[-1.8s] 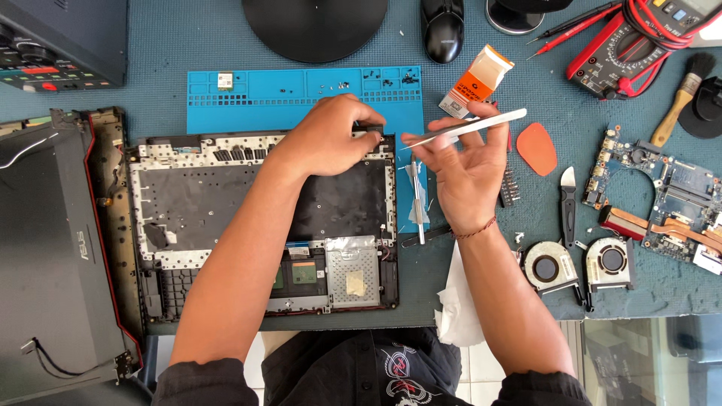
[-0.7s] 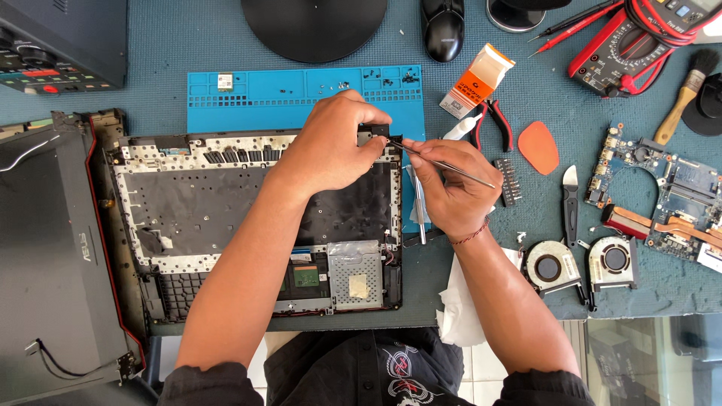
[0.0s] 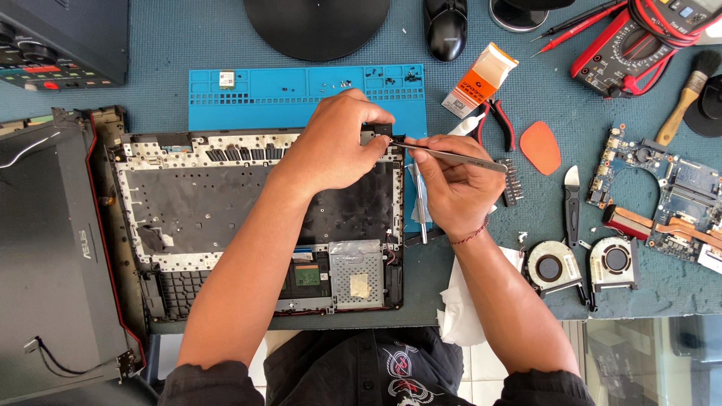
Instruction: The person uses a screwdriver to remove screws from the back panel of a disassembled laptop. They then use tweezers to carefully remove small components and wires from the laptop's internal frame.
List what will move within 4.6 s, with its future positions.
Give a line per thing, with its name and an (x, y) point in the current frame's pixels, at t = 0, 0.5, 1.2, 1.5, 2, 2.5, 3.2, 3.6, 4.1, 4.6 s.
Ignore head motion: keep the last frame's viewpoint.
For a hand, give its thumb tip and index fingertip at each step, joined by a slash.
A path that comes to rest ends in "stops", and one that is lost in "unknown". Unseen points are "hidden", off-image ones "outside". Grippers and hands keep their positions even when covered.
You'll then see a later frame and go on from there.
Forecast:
silver tweezers: (453, 156) (463, 140) (487, 135) (461, 124) (435, 145) (431, 164) stops
silver craft knife: (422, 212) (422, 212) (422, 212) (422, 212) (422, 212) (422, 212) (422, 212) (422, 212) (416, 203) (422, 184)
right hand: (419, 150)/(433, 145) (428, 140)/(436, 136) (454, 132)/(462, 129) (446, 151)/(458, 122) (434, 178)/(440, 158) (478, 173)/(491, 161) (465, 141)/(478, 131) (455, 141)/(477, 129) (413, 184)/(423, 182) (419, 172)/(435, 155)

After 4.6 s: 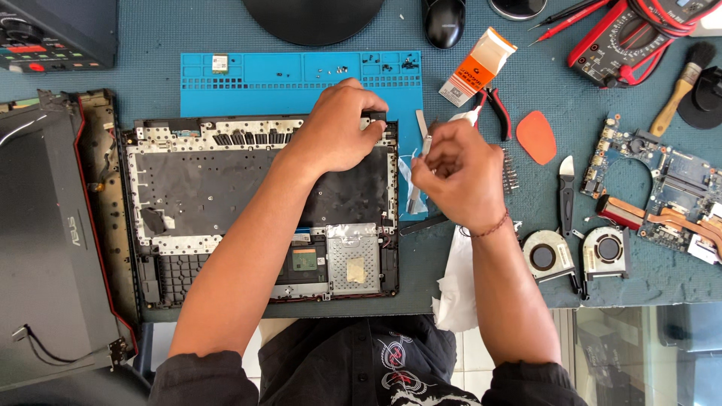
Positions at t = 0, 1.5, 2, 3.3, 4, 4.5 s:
silver craft knife: (422, 164) (426, 187) (435, 180) (446, 142) (448, 138) (443, 144)
right hand: (417, 158)/(433, 140) (406, 154)/(410, 150) (410, 150)/(412, 142) (408, 130)/(407, 126) stops

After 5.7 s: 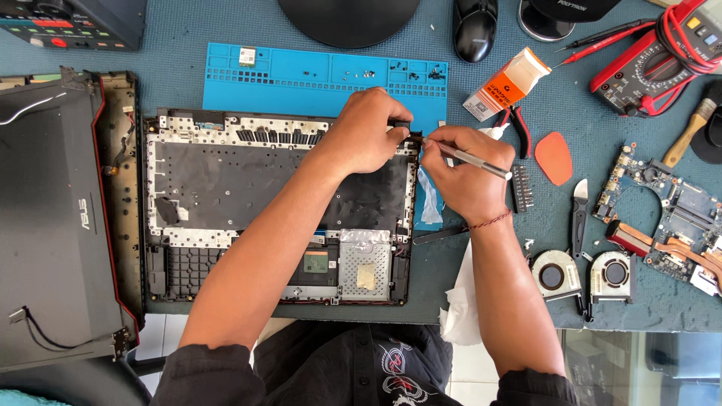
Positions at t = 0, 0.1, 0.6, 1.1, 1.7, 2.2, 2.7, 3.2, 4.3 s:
silver craft knife: (469, 159) (470, 159) (459, 159) (466, 156) (456, 167) (477, 173) (464, 168) (452, 176) (437, 176)
right hand: (433, 136)/(433, 137) (432, 136)/(432, 138) (426, 136)/(425, 139) (433, 136)/(432, 136) (425, 139)/(420, 144) (434, 140)/(433, 142) (419, 152)/(421, 153) (420, 149)/(420, 149) (411, 149)/(411, 151)

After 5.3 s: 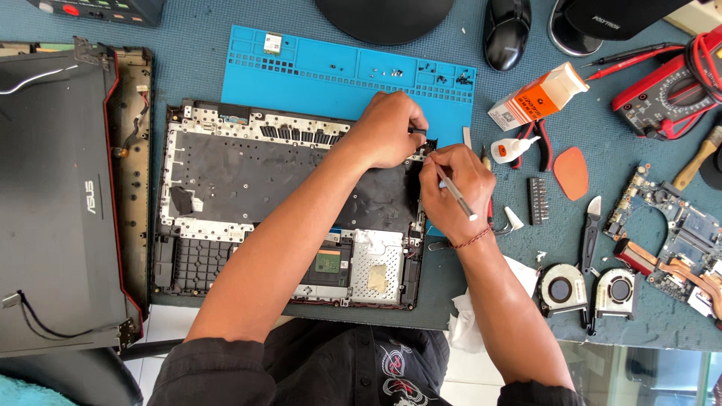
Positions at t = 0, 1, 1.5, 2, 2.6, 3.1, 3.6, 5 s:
silver craft knife: (453, 191) (456, 199) (442, 201) (438, 202) (443, 205) (507, 191) (450, 167) (453, 154)
left hand: (418, 134)/(424, 133) (420, 139)/(424, 135) (419, 137)/(425, 134) (419, 137)/(424, 135) (420, 138)/(425, 133) (418, 144)/(428, 127) (420, 156)/(423, 138) (438, 221)/(431, 215)
right hand: (435, 157)/(437, 165) (440, 163)/(440, 166) (431, 164)/(431, 169) (431, 163)/(429, 169) (434, 165)/(434, 172) (480, 160)/(484, 149) (446, 198)/(464, 218) (463, 186)/(467, 182)

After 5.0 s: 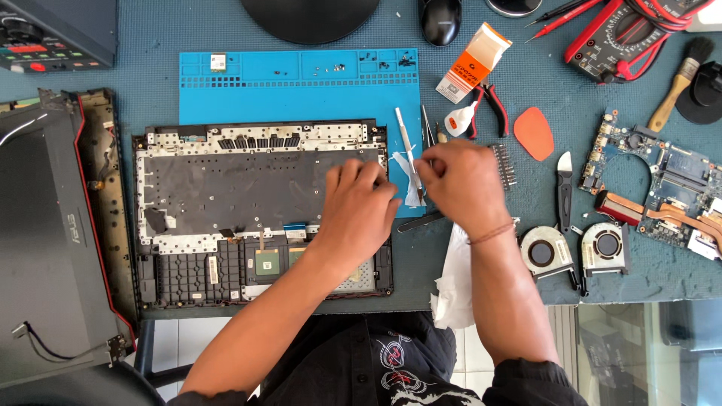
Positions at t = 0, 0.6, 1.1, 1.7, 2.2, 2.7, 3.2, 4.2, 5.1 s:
small strip of white tissue: (411, 180) (411, 180) (362, 186) (359, 157) (362, 177) (360, 177) (393, 193) stops
tiny scrap of white tissue: hidden hidden hidden hidden hidden hidden (354, 163) (373, 164) (374, 175)
left hand: (397, 203)/(389, 198) (407, 194)/(402, 198) (362, 181)/(362, 181) (358, 165)/(360, 156) (368, 182)/(373, 178) (363, 177)/(369, 177) (353, 160)/(358, 157) (367, 164)/(374, 156) (370, 173)/(376, 163)
right hand: (420, 165)/(423, 160) (422, 169)/(425, 165) (382, 182)/(377, 178) (399, 162)/(401, 154) (388, 186)/(381, 182) (380, 184)/(377, 189) (402, 161)/(404, 170) (384, 167)/(383, 160) (381, 177)/(382, 166)

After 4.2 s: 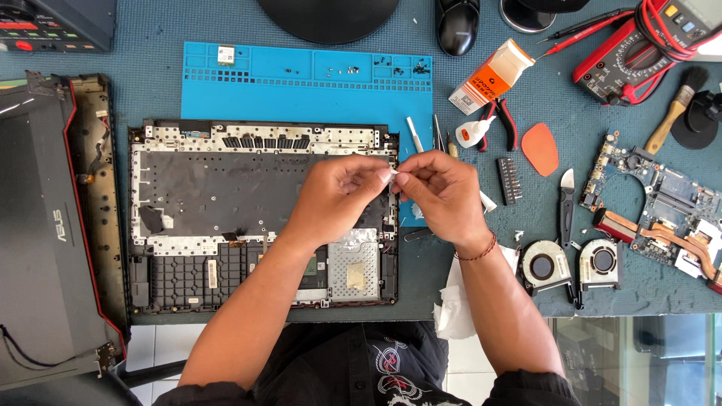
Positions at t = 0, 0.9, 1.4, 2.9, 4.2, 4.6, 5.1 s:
tiny scrap of white tissue: (389, 174) (390, 185) (393, 180) (392, 189) (394, 181) (429, 165) (420, 169)
left hand: (386, 175)/(391, 167) (387, 183)/(393, 173) (388, 189)/(397, 172) (388, 191)/(394, 185) (390, 185)/(396, 184) (402, 186)/(412, 188) (411, 179)/(411, 164)
right hand: (399, 177)/(398, 170) (395, 187)/(397, 176) (398, 178)/(400, 174) (394, 195)/(394, 188) (398, 185)/(398, 177) (434, 164)/(436, 149) (418, 174)/(434, 162)

